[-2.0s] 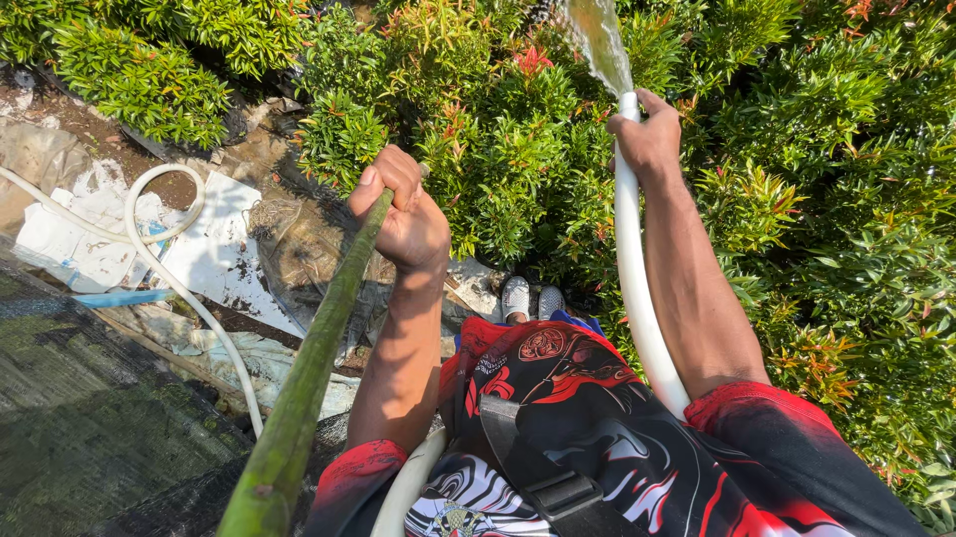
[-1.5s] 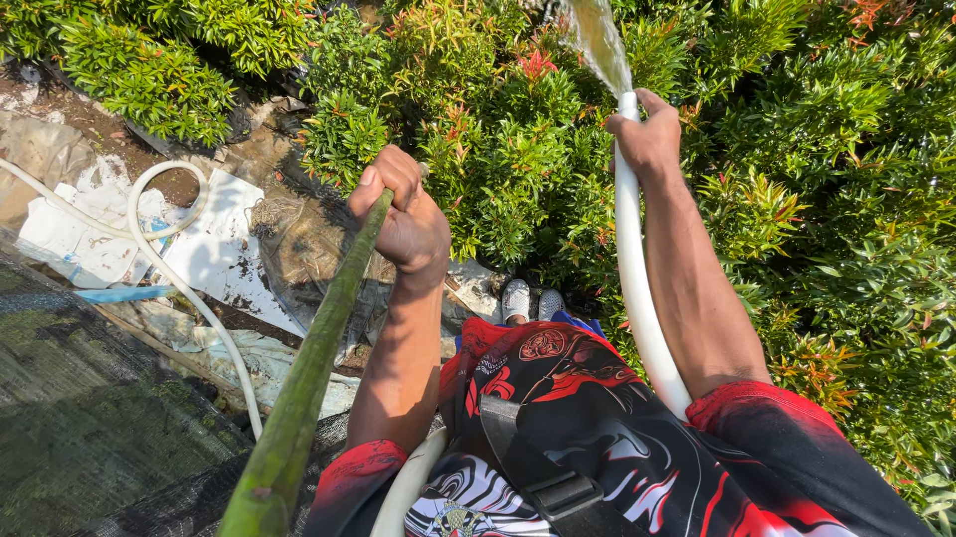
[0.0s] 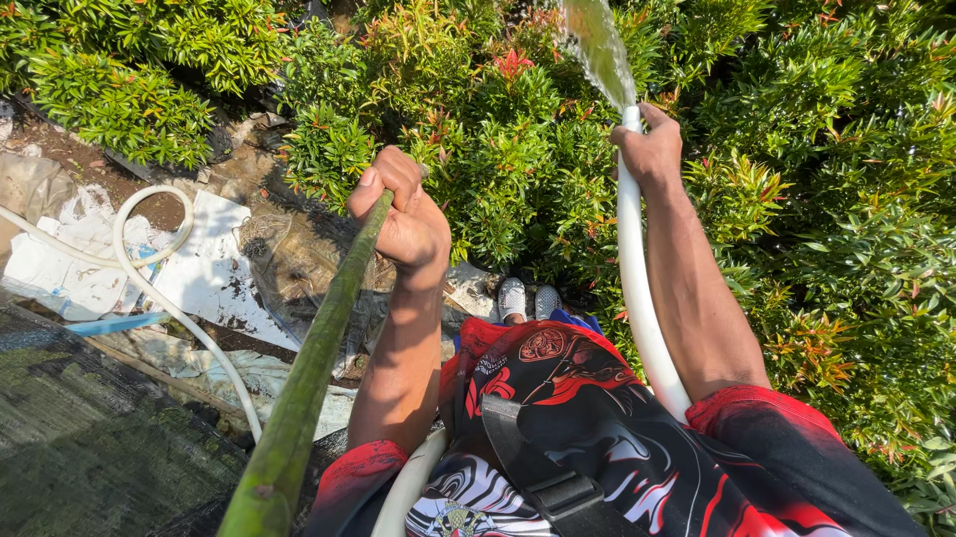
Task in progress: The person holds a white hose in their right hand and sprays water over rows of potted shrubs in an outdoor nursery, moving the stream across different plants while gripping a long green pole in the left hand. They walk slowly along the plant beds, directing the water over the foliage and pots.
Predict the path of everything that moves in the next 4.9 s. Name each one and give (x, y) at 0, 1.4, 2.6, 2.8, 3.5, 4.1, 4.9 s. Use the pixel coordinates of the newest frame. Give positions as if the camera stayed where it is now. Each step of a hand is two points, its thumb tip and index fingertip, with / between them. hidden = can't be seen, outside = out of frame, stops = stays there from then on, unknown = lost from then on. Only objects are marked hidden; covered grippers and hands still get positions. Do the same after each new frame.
white hose: (635, 280) (644, 291) (641, 304) (641, 305) (642, 311) (637, 325) (638, 333)
long green bamboo pole: (314, 365) (322, 353) (328, 344) (329, 346) (333, 350) (329, 338) (306, 325)
left hand: (366, 175)/(396, 208) (385, 166)/(412, 201) (403, 167)/(424, 200) (404, 169)/(425, 202) (410, 176)/(428, 208) (419, 172)/(436, 205) (407, 163)/(421, 195)
right hand: (617, 140)/(645, 103) (636, 147)/(661, 115) (643, 162)/(670, 134) (642, 163)/(669, 134) (646, 168)/(672, 142) (661, 191)/(689, 164) (667, 196)/(700, 173)

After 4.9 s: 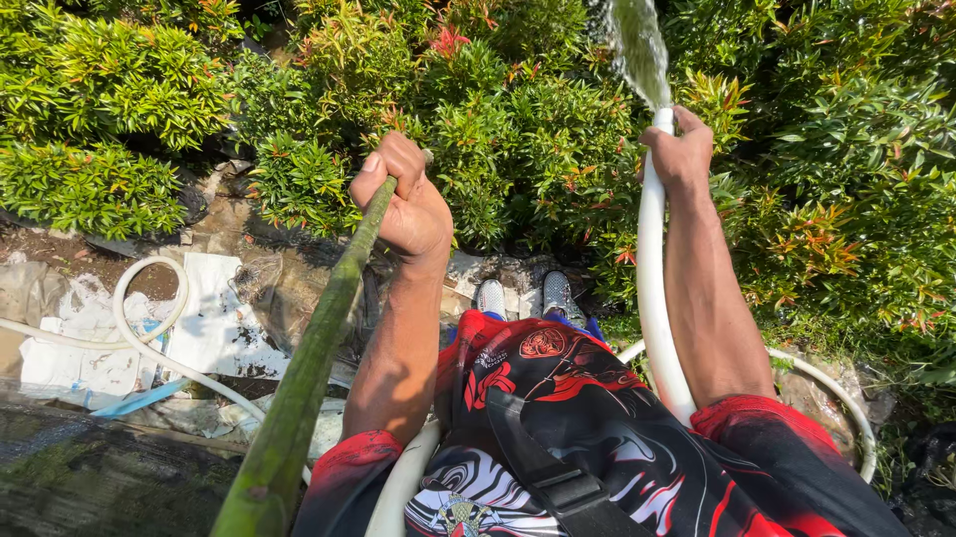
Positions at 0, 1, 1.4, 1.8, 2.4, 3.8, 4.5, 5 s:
white hose: (651, 283) (624, 308) (613, 332) (607, 349) (602, 369) (565, 439) (547, 464) (553, 446)
long green bamboo pole: (311, 358) (274, 345) (267, 358) (273, 364) (281, 376) (295, 411) (320, 374) (321, 383)
left hand: (372, 160)/(396, 192) (357, 162)/(381, 196) (357, 180)/(381, 214) (369, 190)/(389, 223) (377, 204)/(393, 236) (381, 265)/(387, 288) (433, 256)/(435, 280) (432, 257)/(432, 280)
right hand: (646, 137)/(672, 106) (628, 161)/(666, 132) (617, 198)/(647, 173) (604, 219)/(613, 206) (594, 245)/(613, 228) (554, 335)/(572, 327) (565, 369)/(578, 371) (565, 347)/(584, 340)

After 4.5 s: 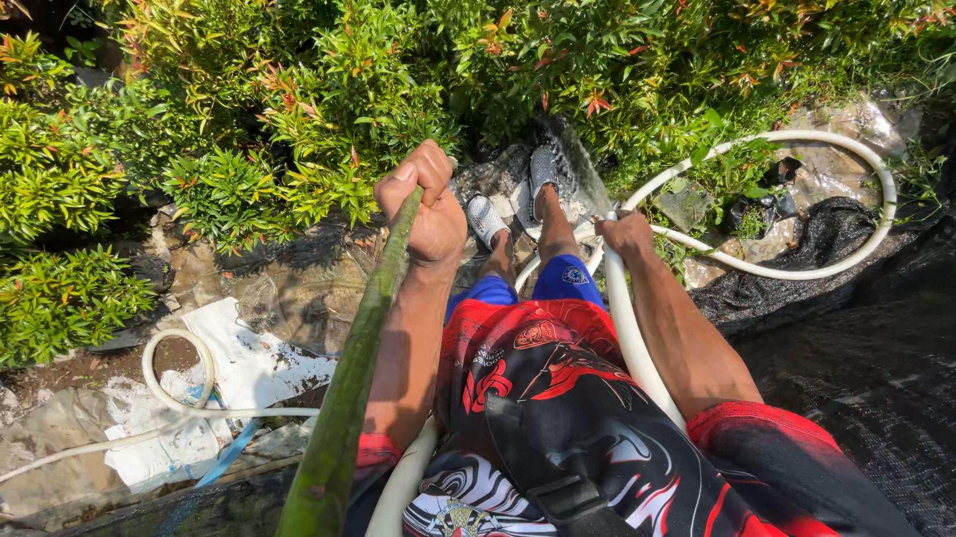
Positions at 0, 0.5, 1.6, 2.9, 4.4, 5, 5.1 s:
white hose: (624, 325) (622, 306) (623, 271) (655, 289) (576, 382) (591, 387) (599, 387)
long green bamboo pole: (358, 362) (366, 370) (353, 359) (434, 285) (354, 329) (368, 378) (358, 392)
left hand: (406, 170)/(423, 199) (405, 172)/(420, 201) (399, 149)/(417, 178) (550, 81)/(543, 125) (498, 197)/(491, 224) (510, 239)/(502, 262) (500, 249)/(495, 271)
right hand: (601, 229)/(613, 224) (591, 206)/(606, 190) (600, 147)/(617, 121) (674, 168)/(686, 157) (616, 291)/(635, 286) (632, 295)/(650, 285) (636, 291)/(656, 280)

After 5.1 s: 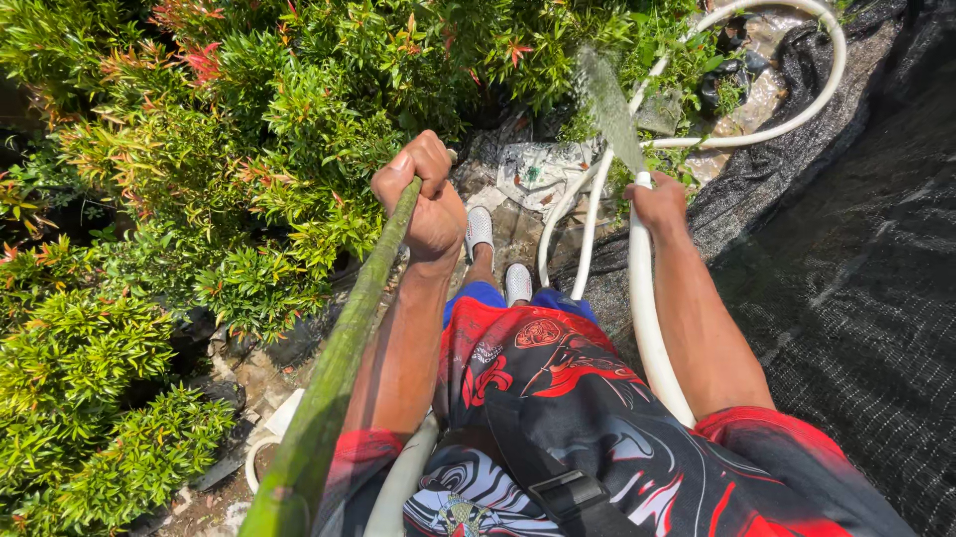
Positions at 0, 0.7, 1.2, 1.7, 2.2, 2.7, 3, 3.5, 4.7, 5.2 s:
white hose: (644, 306) (608, 259) (511, 248) (450, 227) (407, 201) (341, 219) (291, 259) (245, 307) (198, 364) (184, 372)
long green bamboo pole: (338, 358) (393, 528) outside outside outside outside outside outside outside outside
left hand: (404, 157)/(423, 191) (298, 381)/(336, 377) (210, 494)/(254, 472) outside/(219, 522) outside/(153, 516) outside outside outside outside outside
right hand: (628, 193)/(645, 174) (530, 192)/(534, 163) (416, 236)/(407, 209) (354, 239)/(346, 220) (310, 207)/(301, 187) (253, 261)/(246, 244) (217, 322)/(211, 313) (187, 380)/(181, 366) (153, 430)/(155, 420) (144, 436)/(151, 418)

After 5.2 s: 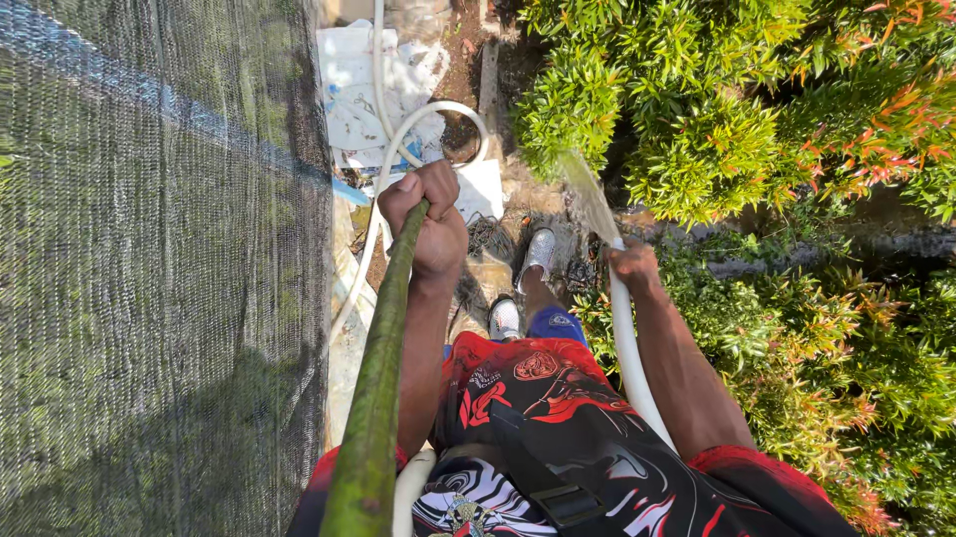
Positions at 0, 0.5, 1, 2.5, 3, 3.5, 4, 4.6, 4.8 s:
white hose: (626, 340) (642, 272) (659, 212) (616, 147) (608, 139) (608, 133) (610, 106) (614, 97) (617, 97)
long green bamboo pole: (379, 368) (410, 235) (449, 139) outside outside outside outside outside outside
left hand: (411, 177)/(426, 215) (439, 47)/(454, 98) outside/(481, 6) outside outside outside outside outside outside
right hand: (603, 249)/(609, 249) (620, 178)/(629, 168) (631, 116)/(638, 110) (598, 45)/(603, 45) (586, 33)/(599, 28) (586, 25)/(597, 22) outside outside outside

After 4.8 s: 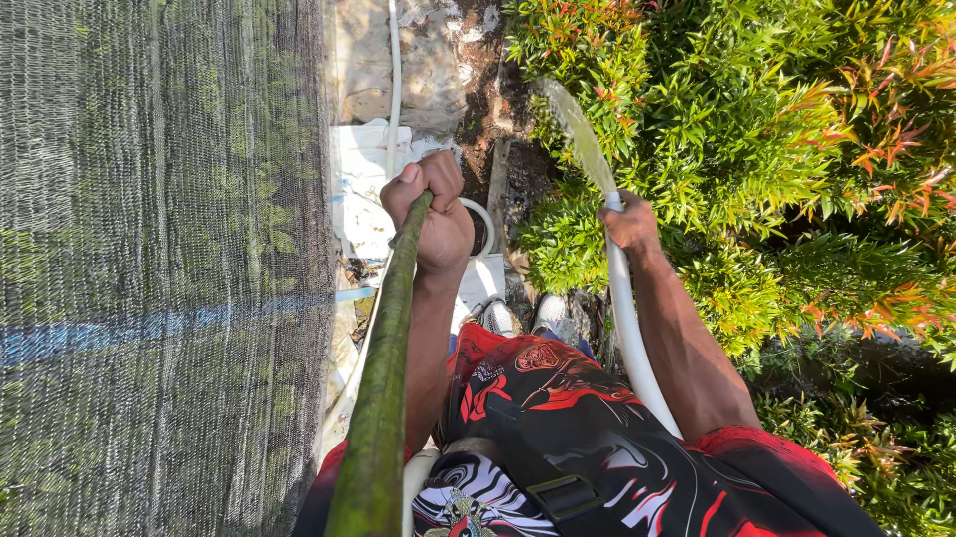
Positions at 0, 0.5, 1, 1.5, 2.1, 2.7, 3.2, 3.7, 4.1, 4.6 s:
white hose: (626, 316) (637, 317) (642, 330) (644, 341) (649, 334) (649, 320) (668, 313) (688, 299) (710, 297) (707, 328)
long green bamboo pole: (385, 365) (403, 364) (404, 362) (402, 359) (401, 359) (399, 365) (432, 371) (470, 367) (501, 373) (504, 405)
left hand: (416, 170)/(432, 208) (428, 166)/(444, 206) (442, 166)/(453, 208) (454, 168)/(464, 211) (452, 168)/(461, 209) (438, 169)/(451, 211) (466, 171)/(478, 213) (501, 161)/(509, 205) (533, 168)/(539, 209) (541, 202)/(547, 239)
right hand: (601, 213)/(612, 194) (617, 214)/(634, 195) (636, 223)/(658, 204) (643, 230)/(667, 213) (647, 218)/(675, 198) (643, 205)/(676, 179) (660, 192)/(690, 162) (675, 170)/(708, 136) (701, 174)/(732, 141) (697, 207)/(729, 177)

